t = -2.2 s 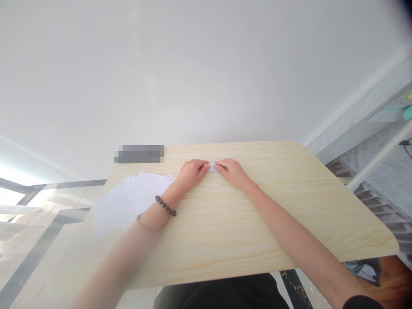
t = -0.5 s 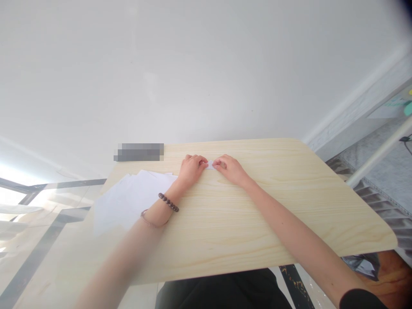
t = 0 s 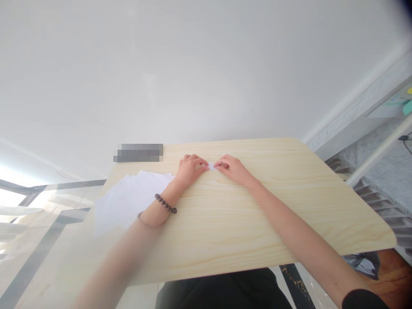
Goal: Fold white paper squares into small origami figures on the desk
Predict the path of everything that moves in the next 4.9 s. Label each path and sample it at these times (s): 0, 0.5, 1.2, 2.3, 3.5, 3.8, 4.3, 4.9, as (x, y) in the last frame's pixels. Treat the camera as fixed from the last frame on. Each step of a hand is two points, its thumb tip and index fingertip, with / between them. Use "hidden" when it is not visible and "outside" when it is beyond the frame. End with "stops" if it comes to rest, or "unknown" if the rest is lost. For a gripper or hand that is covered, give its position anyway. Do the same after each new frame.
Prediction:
right hand: (219, 167)/(215, 169) (218, 168)/(213, 166) (216, 166)/(212, 166) (217, 166)/(214, 167) (221, 160)/(217, 162) (223, 160)/(218, 162) (220, 162)/(217, 164) (216, 164)/(218, 167)

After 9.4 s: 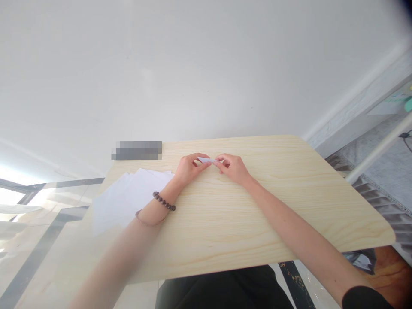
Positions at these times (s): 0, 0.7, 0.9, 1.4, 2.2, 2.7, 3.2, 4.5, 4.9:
left hand: (210, 163)/(209, 160) (209, 161)/(211, 160) (208, 161)/(211, 163) (208, 162)/(209, 163) (206, 158)/(208, 159) (206, 155)/(207, 158) (206, 157)/(206, 157) (211, 166)/(212, 157) (206, 165)/(201, 167)

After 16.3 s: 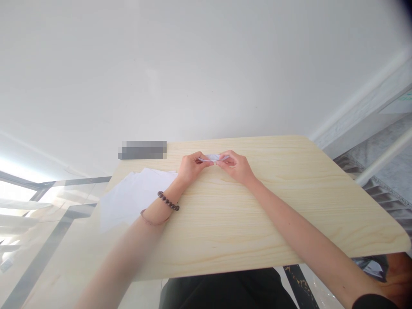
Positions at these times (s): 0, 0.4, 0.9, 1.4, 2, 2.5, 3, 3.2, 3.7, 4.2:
left hand: (214, 163)/(208, 164) (213, 160)/(210, 159) (214, 164)/(216, 159) (213, 163)/(215, 159) (214, 163)/(216, 161) (214, 163)/(215, 163) stops

